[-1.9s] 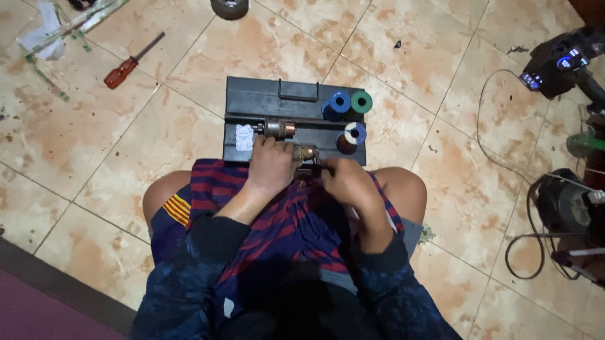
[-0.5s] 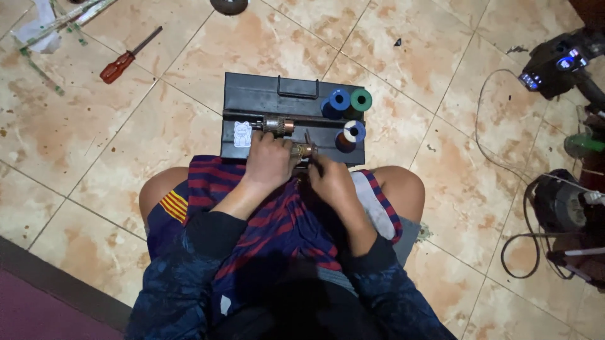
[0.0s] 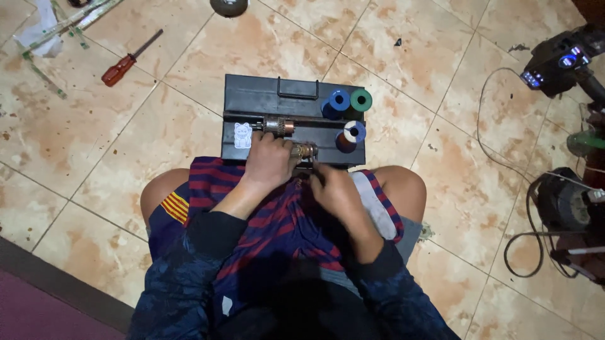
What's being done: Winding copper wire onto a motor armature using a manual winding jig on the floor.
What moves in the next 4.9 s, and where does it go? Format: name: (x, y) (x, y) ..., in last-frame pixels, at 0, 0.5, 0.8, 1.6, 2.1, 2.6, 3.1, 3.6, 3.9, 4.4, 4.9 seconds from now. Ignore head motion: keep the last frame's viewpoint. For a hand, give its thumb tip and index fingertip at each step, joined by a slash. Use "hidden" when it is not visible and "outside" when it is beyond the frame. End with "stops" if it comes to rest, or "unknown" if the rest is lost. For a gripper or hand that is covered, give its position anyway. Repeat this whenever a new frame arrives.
thin metal file: (308, 162) (311, 164) (312, 163) (310, 150) (311, 155) (308, 166) (310, 154) (311, 151) (312, 153) (318, 148) (316, 158)
right hand: (313, 180)/(314, 171) (320, 177)/(319, 172) (320, 171)/(318, 166) (310, 170)/(311, 162) (313, 174)/(315, 170) (317, 178)/(315, 172) (316, 175)/(316, 166) (316, 170)/(316, 162) (315, 173)/(316, 164) (326, 165)/(321, 150) (321, 174)/(319, 162)

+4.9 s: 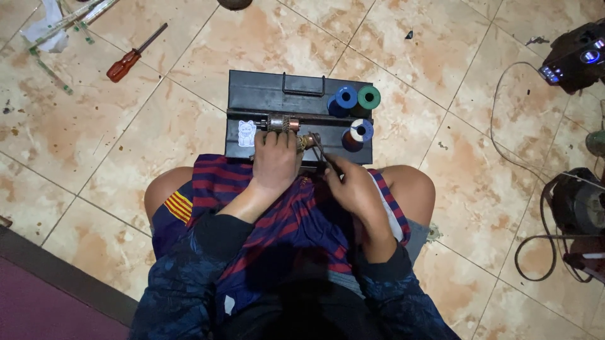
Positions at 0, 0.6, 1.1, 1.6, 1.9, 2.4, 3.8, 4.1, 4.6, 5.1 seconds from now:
thin metal file: (323, 156) (317, 149) (315, 145) (314, 152) (320, 154) (318, 151) (318, 147) (317, 149) (316, 144) (316, 151)
left hand: (299, 151)/(293, 132) (292, 145)/(289, 135) (294, 153)/(289, 136) (296, 151)/(288, 137) (296, 153)/(289, 138) (292, 150)/(290, 133) (295, 152)/(293, 131) (294, 150)/(293, 132) (290, 141)/(293, 131) (295, 153)/(294, 131)
right hand: (328, 172)/(326, 159) (318, 168)/(322, 161) (315, 165)/(320, 161) (315, 175)/(321, 167) (320, 170)/(325, 162) (326, 168)/(327, 160) (322, 166)/(323, 159) (322, 168)/(324, 164) (322, 161)/(323, 153) (320, 168)/(324, 156)

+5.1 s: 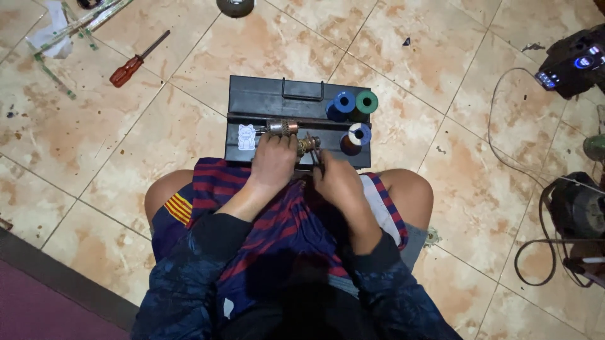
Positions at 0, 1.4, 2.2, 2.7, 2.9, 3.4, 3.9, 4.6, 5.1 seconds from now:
right hand: (318, 171)/(322, 159) (318, 173)/(325, 159) (317, 181)/(326, 170) (313, 175)/(320, 164) (317, 174)/(324, 163) (315, 185)/(323, 173) (317, 167)/(323, 158) (320, 172)/(322, 165) (319, 165)/(320, 157)

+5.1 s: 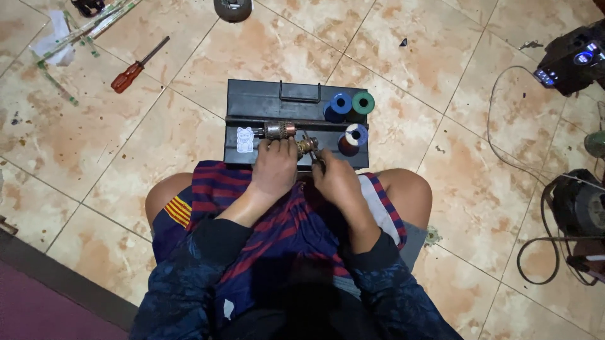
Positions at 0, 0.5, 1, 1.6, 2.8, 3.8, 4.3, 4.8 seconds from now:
thin metal file: (313, 152) (316, 158) (315, 155) (311, 154) (315, 154) (323, 153) (334, 145) (335, 159)
left hand: (292, 149)/(293, 137) (293, 151)/(294, 147) (299, 161)/(294, 148) (295, 159)/(292, 148) (294, 164)/(292, 143) (294, 156)/(293, 141) (290, 168)/(291, 146) (294, 159)/(293, 146)
right hand: (317, 168)/(318, 159) (325, 174)/(323, 168) (320, 175)/(318, 166) (316, 167)/(315, 160) (318, 169)/(318, 165) (334, 175)/(334, 161) (336, 166)/(335, 158) (338, 166)/(330, 161)

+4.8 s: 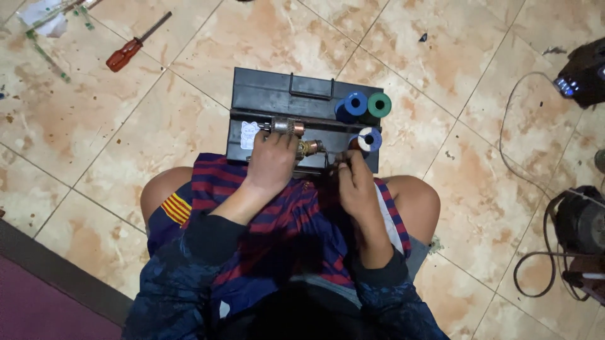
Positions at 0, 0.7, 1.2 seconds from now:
thin metal file: (338, 157) (291, 110) (286, 111)
left hand: (295, 153)/(295, 139) (290, 160)/(281, 136) (284, 137)/(280, 137)
right hand: (342, 165)/(334, 158) (295, 134)/(296, 115) (294, 129)/(297, 117)

